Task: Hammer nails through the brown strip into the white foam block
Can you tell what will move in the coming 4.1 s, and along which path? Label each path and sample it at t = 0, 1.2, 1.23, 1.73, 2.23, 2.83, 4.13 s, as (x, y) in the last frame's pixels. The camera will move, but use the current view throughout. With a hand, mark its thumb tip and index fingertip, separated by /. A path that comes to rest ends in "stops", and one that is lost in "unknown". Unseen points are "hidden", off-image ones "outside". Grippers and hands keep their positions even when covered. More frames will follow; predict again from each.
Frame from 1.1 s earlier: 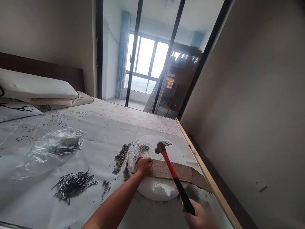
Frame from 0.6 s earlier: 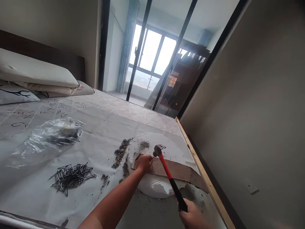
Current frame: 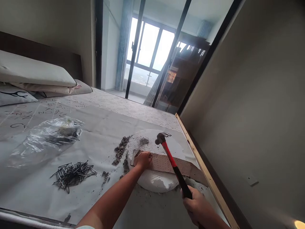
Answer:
claw hammer with red and black handle: (173, 164) (166, 177) (167, 176) (167, 172) (164, 177) (142, 215) (141, 211)
left hand: (152, 157)/(152, 159) (145, 149)/(145, 150) (145, 149)/(145, 150) (144, 147)/(143, 150) (142, 147)/(142, 148) (127, 159)/(127, 160) (135, 160)/(137, 156)
right hand: (182, 205)/(183, 203) (180, 211)/(179, 208) (179, 212)/(178, 208) (178, 208)/(177, 205) (174, 214)/(174, 209) (175, 228)/(167, 225) (138, 156)/(139, 158)

